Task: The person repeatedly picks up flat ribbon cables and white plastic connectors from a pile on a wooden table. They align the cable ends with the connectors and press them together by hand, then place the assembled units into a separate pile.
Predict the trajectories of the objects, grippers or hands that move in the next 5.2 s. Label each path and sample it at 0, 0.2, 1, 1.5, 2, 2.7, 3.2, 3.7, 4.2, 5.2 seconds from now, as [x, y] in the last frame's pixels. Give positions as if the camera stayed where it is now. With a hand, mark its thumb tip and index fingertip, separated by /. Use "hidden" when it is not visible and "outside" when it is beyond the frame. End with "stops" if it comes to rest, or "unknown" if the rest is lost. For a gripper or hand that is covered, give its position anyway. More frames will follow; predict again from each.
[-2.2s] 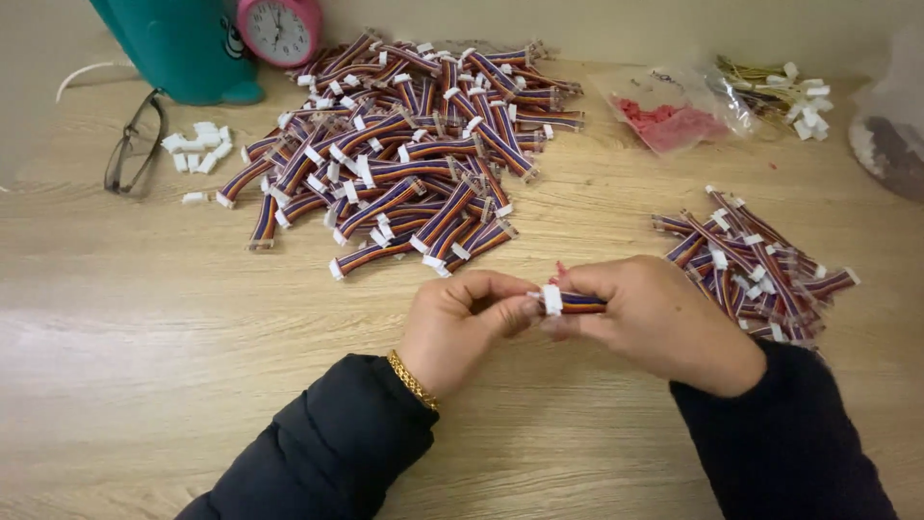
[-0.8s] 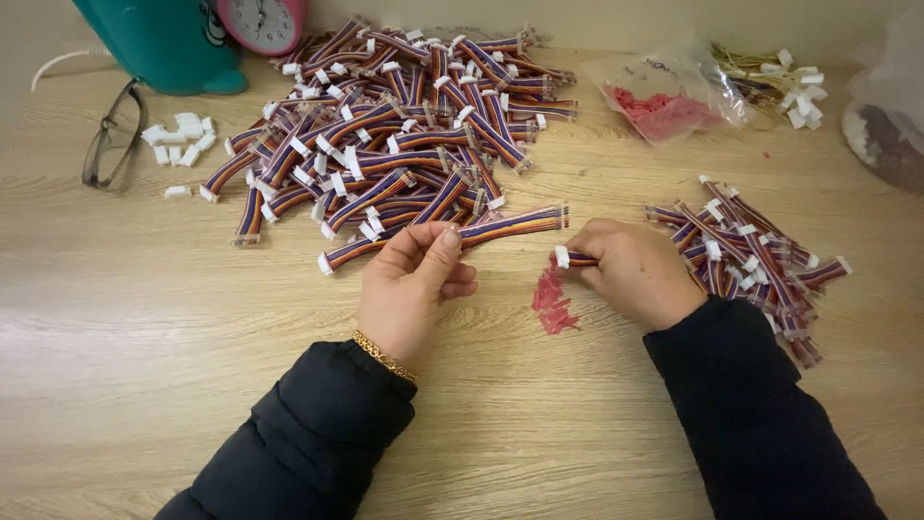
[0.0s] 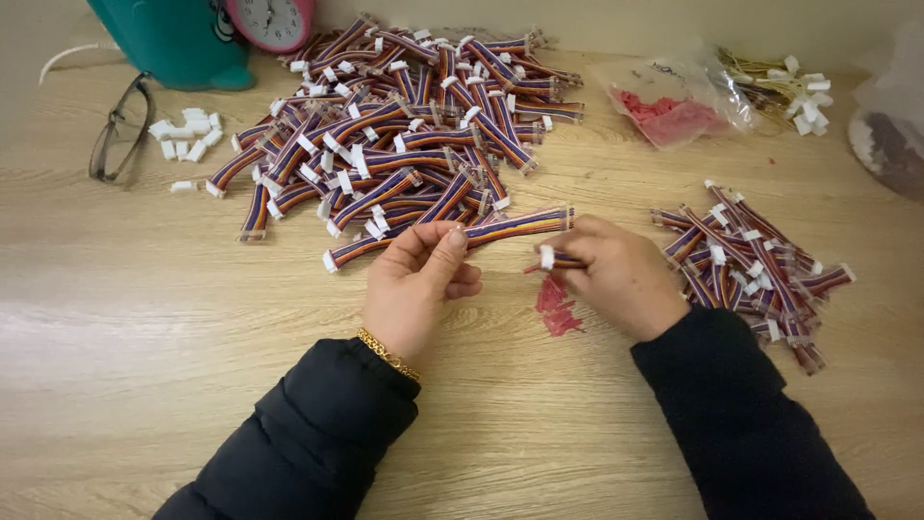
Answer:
ribbon cable bundle with white connectors: [563, 260] [545, 269] [596, 244] [540, 298] [553, 295] [563, 286] [556, 285] [559, 289] [565, 269] [544, 297]
striped ribbon cable: [515, 227] [514, 226] [506, 221] [528, 260] [524, 272] [528, 279] [525, 274] [525, 277] [527, 260] [562, 271]
small red plastic clip: hidden hidden hidden hidden hidden [516, 280] [515, 273] [513, 278] [500, 264] hidden
left hand: [457, 233]/[460, 233] [458, 235]/[461, 234] [451, 232]/[454, 232] [501, 266]/[505, 256] [508, 280]/[516, 273] [507, 281]/[513, 277] [502, 275]/[511, 272] [505, 276]/[513, 273] [491, 263]/[501, 258] [522, 293]/[529, 289]
right hand: [544, 269]/[544, 256] [536, 277]/[534, 264] [556, 255]/[545, 252] [549, 300]/[527, 269] [542, 304]/[526, 253] [524, 296]/[512, 270] [532, 298]/[515, 259] [522, 294]/[510, 263] [546, 283]/[553, 300] [541, 299]/[571, 325]

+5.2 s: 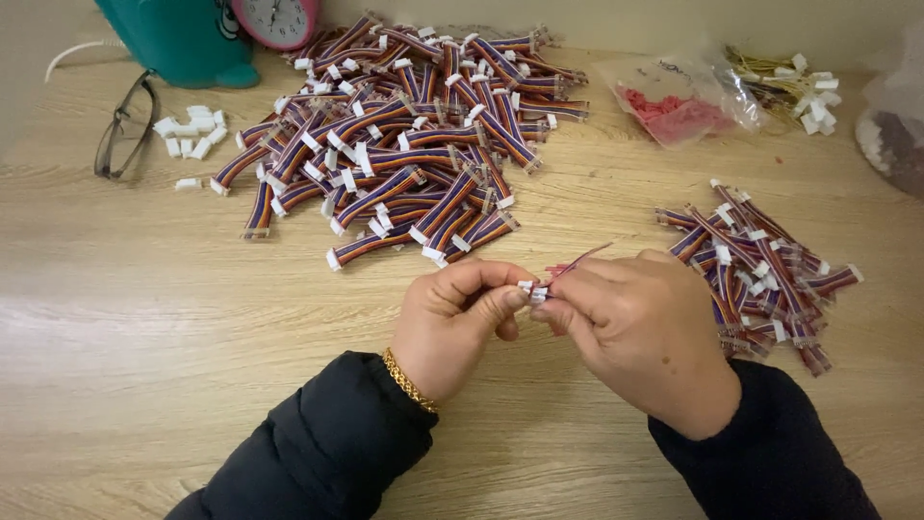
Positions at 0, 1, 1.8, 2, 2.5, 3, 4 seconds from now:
ribbon cable bundle with white connectors: [547, 295] [556, 298] [557, 300] [550, 305] [746, 198] [683, 246] [649, 216]
striped ribbon cable: [566, 269] [572, 275] [575, 272] [577, 275] [401, 150] [405, 157] [405, 157]
left hand: [525, 291]/[533, 287] [524, 299]/[531, 289] [514, 284]/[521, 274] [524, 295]/[527, 292] [396, 198]/[384, 178] [431, 218]/[403, 170] [518, 281]/[520, 248]
right hand: [544, 297]/[574, 323] [554, 307]/[572, 322] [555, 307]/[575, 327] [547, 313]/[587, 326] [708, 217]/[727, 217] [679, 260]/[669, 250] [617, 244]/[612, 238]

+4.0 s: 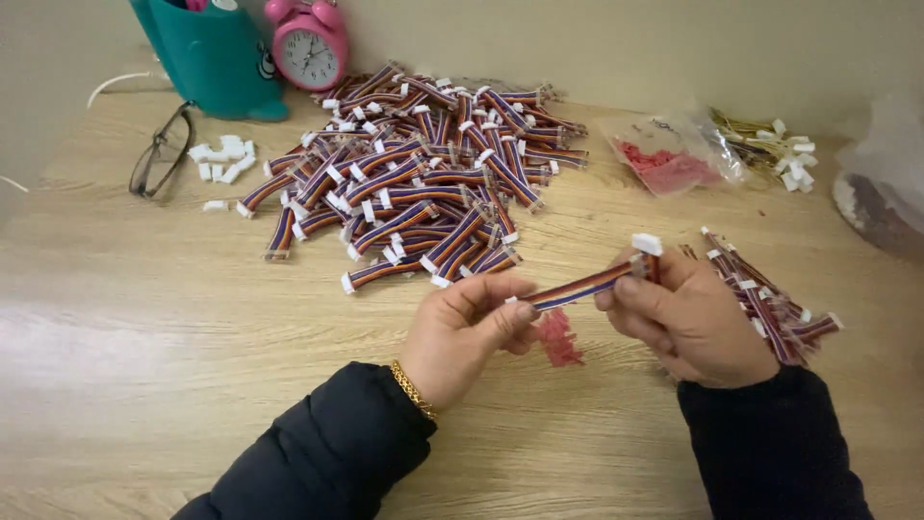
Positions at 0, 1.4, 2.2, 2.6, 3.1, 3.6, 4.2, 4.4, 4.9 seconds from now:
ribbon cable bundle with white connectors: [650, 260] [576, 300] [629, 261] [625, 268] [572, 306] [545, 325] [566, 319] stops
striped ribbon cable: [577, 287] [529, 262] [517, 256] [526, 264] [551, 297] [549, 304] [533, 307] [539, 309] [534, 315]
small red plastic clip: hidden hidden hidden [568, 311] [530, 296] [532, 301] [534, 308] [535, 310] [533, 317]
left hand: [529, 312]/[531, 282] [485, 276]/[482, 256] [474, 270]/[471, 251] [486, 278]/[482, 258] [535, 311]/[528, 283] [515, 306]/[497, 295] [529, 315]/[508, 284] [525, 314]/[523, 302] [522, 317]/[521, 312]
right hand: [620, 284]/[616, 278] [576, 309]/[570, 294] [598, 282]/[587, 267] [585, 289]/[583, 278] [544, 316]/[534, 293] [524, 334]/[516, 303] [530, 329]/[531, 301] [539, 326]/[538, 305] [533, 331]/[534, 308]

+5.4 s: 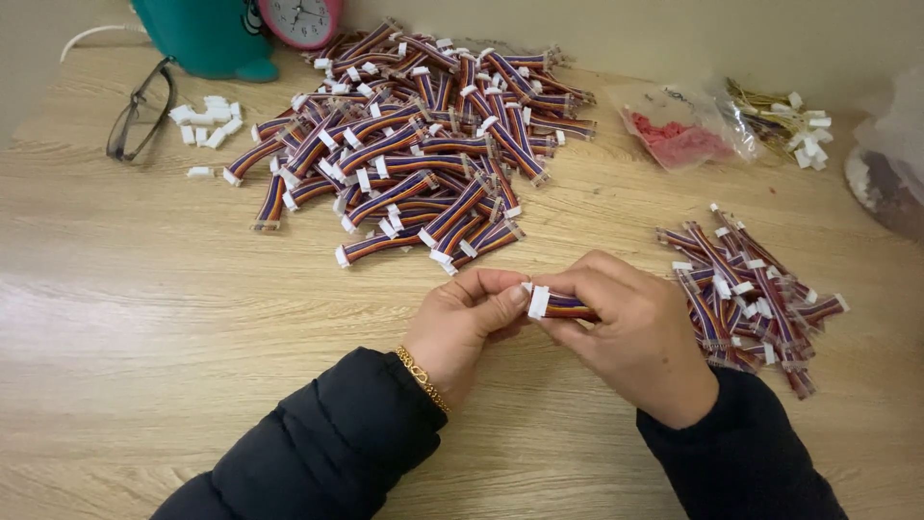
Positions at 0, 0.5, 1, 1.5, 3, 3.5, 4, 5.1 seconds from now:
ribbon cable bundle with white connectors: [559, 305] [561, 304] [577, 295] [559, 305] [766, 218] [703, 276] [710, 280] [633, 257]
striped ribbon cable: [530, 292] [528, 293] [538, 285] [535, 298] [473, 206] [471, 219] stops
left hand: [522, 294]/[519, 286] [518, 295]/[524, 284] [510, 284]/[516, 267] [531, 301]/[536, 290] [449, 226]/[447, 209] [440, 224]/[412, 175] [456, 236]/[453, 202] [476, 243]/[483, 245]
right hand: [535, 309]/[534, 285] [559, 322]/[524, 282] [570, 304]/[550, 296] [556, 303]/[570, 328] [709, 239]/[735, 235] [680, 293]/[724, 302] [706, 298]/[726, 306] [609, 274]/[602, 263]

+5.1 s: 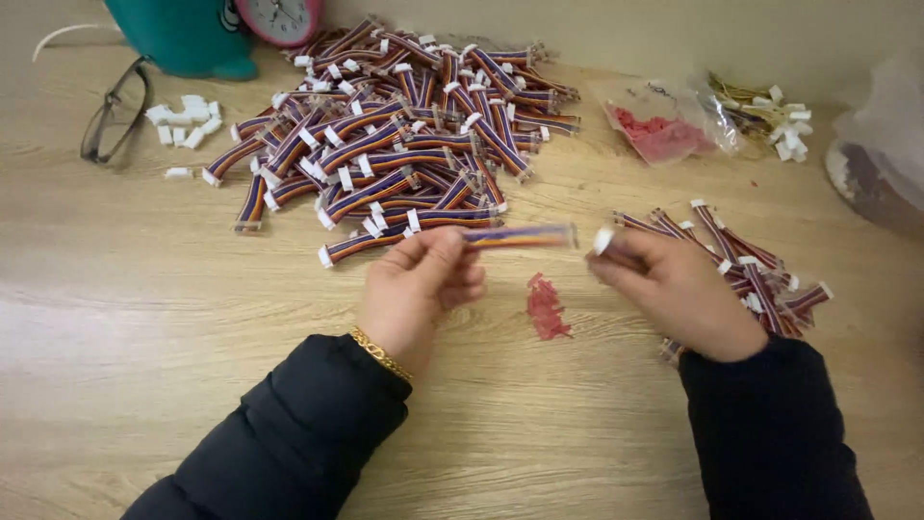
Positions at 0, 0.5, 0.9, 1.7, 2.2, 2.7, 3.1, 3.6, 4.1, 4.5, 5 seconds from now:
ribbon cable bundle with white connectors: [616, 250] [550, 277] [539, 282] [610, 246] [597, 273] [558, 283] [548, 294] [550, 304] [562, 294] [559, 305] [549, 307]
striped ribbon cable: [515, 237] [506, 226] [506, 228] [483, 216] [515, 238] [559, 264] [521, 280] [518, 289] [543, 283] [531, 299] [534, 300]
small red plastic clip: hidden hidden hidden hidden [529, 298] [528, 266] [519, 276] [516, 282] [514, 288] hidden hidden
left hand: [460, 239]/[467, 241] [442, 229]/[458, 223] [444, 229]/[459, 224] [420, 221]/[435, 216] [464, 245]/[477, 236] [504, 279]/[512, 267] [509, 284]/[519, 282] [513, 292]/[519, 296] [504, 286]/[512, 285] [521, 303]/[528, 301] [527, 308]/[533, 302]
right hand: [594, 267]/[586, 257] [545, 289]/[536, 275] [541, 292]/[539, 278] [569, 273]/[555, 250] [549, 296]/[543, 272] [528, 295]/[526, 268] [542, 310]/[519, 267] [566, 318]/[515, 279] [552, 298]/[560, 304] [543, 311]/[553, 318] [541, 309]/[553, 321]

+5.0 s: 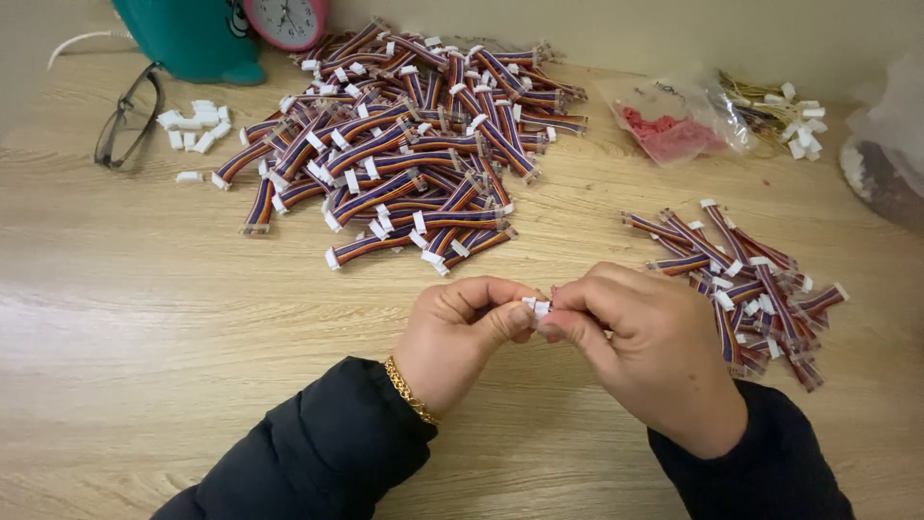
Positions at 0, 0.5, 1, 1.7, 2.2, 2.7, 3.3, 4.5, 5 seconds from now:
ribbon cable bundle with white connectors: [550, 309] [601, 269] [648, 278] [551, 309] [561, 310] [723, 233] [698, 209] [640, 256] [591, 291]
striped ribbon cable: [536, 302] [544, 270] [544, 260] [543, 299] [546, 304] [432, 163] [447, 190] stops
striped ribbon cable: hidden hidden hidden hidden hidden hidden [676, 203] [565, 252] [523, 224]
left hand: [529, 310]/[536, 304] [492, 271]/[505, 262] [477, 261]/[490, 252] [532, 309]/[536, 302] [535, 313]/[541, 303] [418, 217]/[381, 178] [496, 266]/[499, 231] [496, 272]/[501, 267] [467, 244]/[471, 239]
right hand: [542, 311]/[554, 323] [592, 278]/[601, 281] [614, 280]/[635, 278] [548, 311]/[558, 325] [558, 310]/[562, 320] [706, 241]/[713, 244] [658, 227]/[663, 240] [602, 237]/[599, 251] [556, 295]/[569, 290]

